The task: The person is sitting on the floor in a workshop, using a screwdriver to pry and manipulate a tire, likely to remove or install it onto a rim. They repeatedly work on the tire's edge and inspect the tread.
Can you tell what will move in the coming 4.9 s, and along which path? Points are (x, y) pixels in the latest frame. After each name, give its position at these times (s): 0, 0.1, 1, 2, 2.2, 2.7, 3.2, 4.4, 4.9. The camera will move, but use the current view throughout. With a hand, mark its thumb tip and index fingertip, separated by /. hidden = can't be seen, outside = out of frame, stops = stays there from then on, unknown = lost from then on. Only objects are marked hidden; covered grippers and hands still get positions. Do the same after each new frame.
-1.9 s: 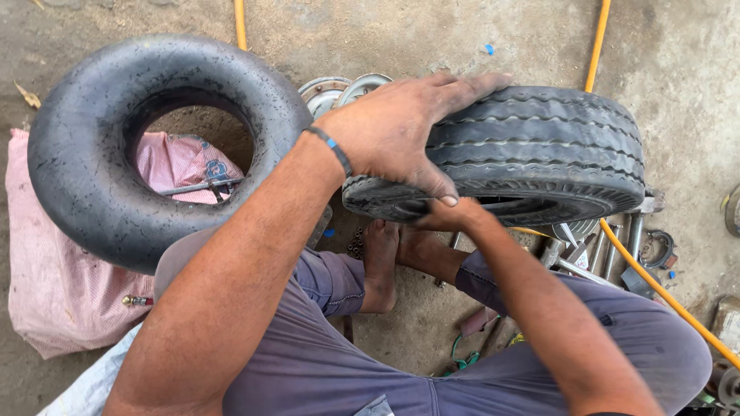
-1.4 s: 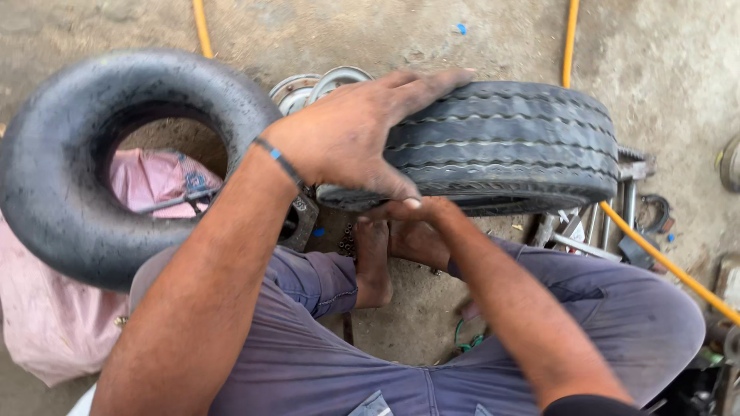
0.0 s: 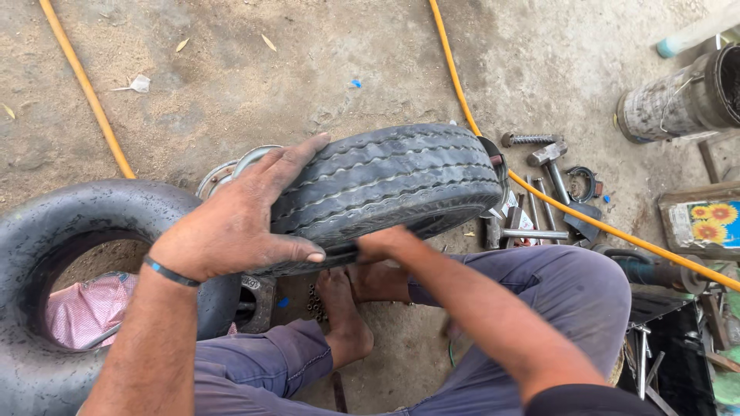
worn black rubber tire: (376, 194) (376, 193) (370, 182) (376, 184) (365, 187) (347, 174) (348, 174) (359, 177) (361, 180)
left hand: (318, 263)/(321, 134) (322, 262)/(322, 132) (312, 240)/(309, 117) (368, 225)/(349, 117) (359, 228)/(334, 122) (320, 201)/(287, 105) (324, 198)/(287, 101) (339, 210)/(304, 106) (337, 213)/(302, 110)
right hand: (352, 268)/(348, 248) (370, 261)/(366, 239) (311, 274)/(307, 240) (337, 271)/(328, 242) (349, 273)/(353, 242) (299, 270)/(296, 251) (298, 270)/(291, 246) (335, 282)/(341, 253) (339, 277)/(347, 254)

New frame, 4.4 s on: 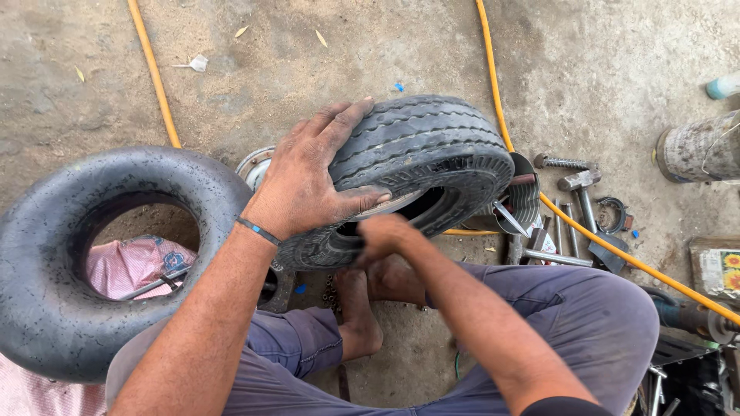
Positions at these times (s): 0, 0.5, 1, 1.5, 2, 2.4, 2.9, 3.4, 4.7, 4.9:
worn black rubber tire: (395, 176) (397, 179) (397, 176) (401, 181) (399, 178) (395, 177) (387, 171) (390, 173) (406, 176) (379, 178)
left hand: (379, 202)/(363, 101) (377, 205)/(361, 105) (377, 202)/(360, 101) (380, 207)/(370, 107) (380, 203)/(367, 104) (376, 199)/(360, 103) (366, 190)/(351, 94) (372, 195)/(358, 96) (397, 217)/(382, 112) (376, 189)/(340, 98)
right hand: (354, 274)/(364, 247) (359, 270)/(369, 249) (338, 270)/(336, 239) (326, 262)/(317, 232) (342, 266)/(345, 242) (357, 268)/(362, 248) (318, 247)/(319, 218) (329, 261)/(328, 238) (332, 270)/(327, 233) (394, 193)/(356, 182)

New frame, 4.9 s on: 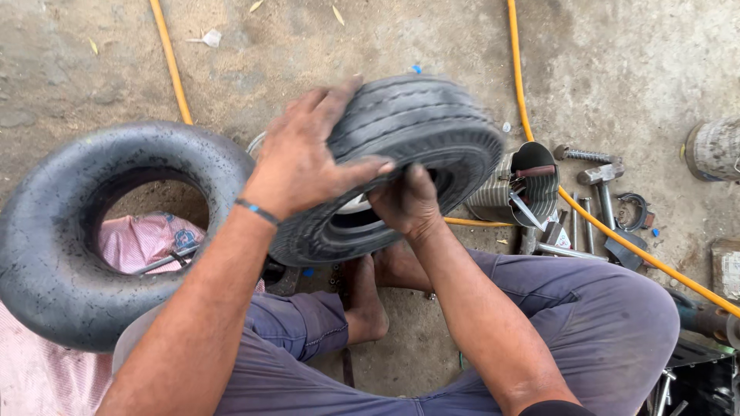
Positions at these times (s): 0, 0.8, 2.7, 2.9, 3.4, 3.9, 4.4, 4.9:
worn black rubber tire: (391, 159) (395, 159) hidden (485, 163) (477, 209) (455, 171) (373, 146) (395, 164)
right hand: (406, 175)/(367, 163) (335, 255)/(324, 225) (511, 214)/(517, 182) (597, 169)/(598, 159) (574, 174)/(542, 175) (563, 185)/(535, 153) (501, 162)/(468, 161) (521, 145)/(477, 139)

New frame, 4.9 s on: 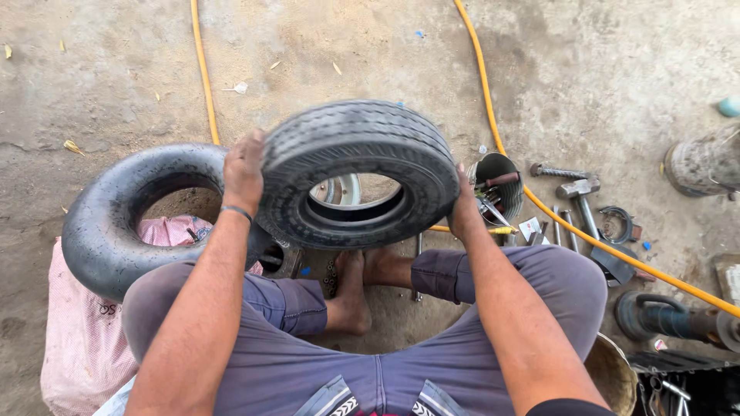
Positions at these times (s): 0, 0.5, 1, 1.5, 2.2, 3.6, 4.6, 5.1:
worn black rubber tire: (358, 171) (379, 115) (426, 131) (402, 171) (396, 176) (386, 166) (411, 163) (399, 181)
left hand: (256, 132)/(264, 144) (73, 89)/(176, 48) (213, 106)/(273, 92) (304, 128)/(317, 139) (318, 130)/(326, 143) (336, 144)/(320, 144) (318, 128)/(317, 124) (385, 152)/(376, 122)
right hand: (461, 156)/(433, 156) (617, 133)/(564, 88) (597, 161)/(554, 129) (522, 180)/(496, 171) (490, 167)/(476, 178) (438, 183)/(450, 158) (534, 159)/(504, 174) (496, 171)/(479, 180)

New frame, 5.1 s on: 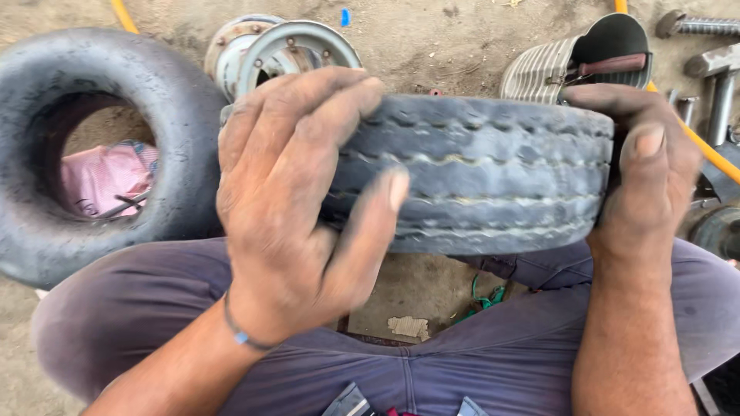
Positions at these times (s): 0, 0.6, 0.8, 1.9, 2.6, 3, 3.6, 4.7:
worn black rubber tire: (422, 173) (444, 103) (454, 105) (435, 139) (424, 92) (397, 105) (403, 112) (427, 160)
left hand: (388, 176)/(363, 95) (267, 37)/(275, 20) (267, 55)/(275, 20) (356, 189)/(306, 78) (237, 26)/(242, 25) (170, 6)/(207, 33) (162, 24)/(233, 21) (342, 148)/(322, 67)
right hand: (629, 138)/(575, 116) (674, 90)/(634, 85) (672, 93)/(627, 83) (640, 84)/(604, 82) (637, 83)/(603, 98) (621, 114)/(581, 121) (632, 109)/(588, 130) (621, 91)/(584, 106)

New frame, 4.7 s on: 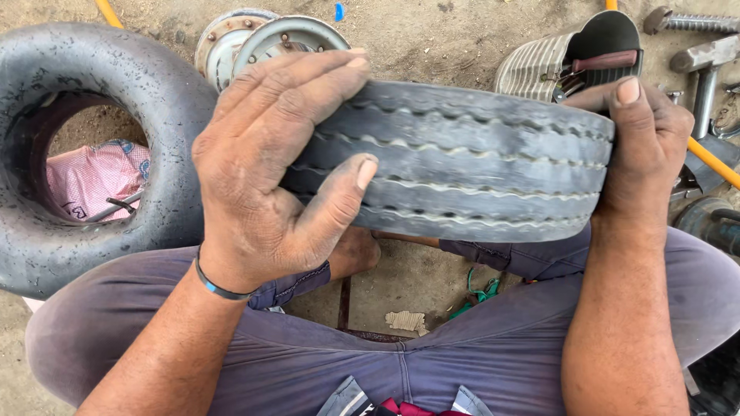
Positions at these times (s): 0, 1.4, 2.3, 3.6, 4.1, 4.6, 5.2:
worn black rubber tire: (434, 162) (441, 167) (427, 123) (481, 44) (474, 51) (433, 67) (453, 74)
left hand: (359, 156)/(341, 77) (386, 157)/(333, 92) (330, 101)/(291, 69) (441, 126)/(408, 55) (442, 101)/(406, 88) (356, 12)/(404, 27) outside/(463, 18)
right hand: (616, 93)/(579, 107) (619, 84)/(589, 105) (647, 54)/(608, 74) (530, 106)/(468, 86) (535, 76)/(470, 57) (508, 89)/(434, 89) (439, 145)/(427, 125)

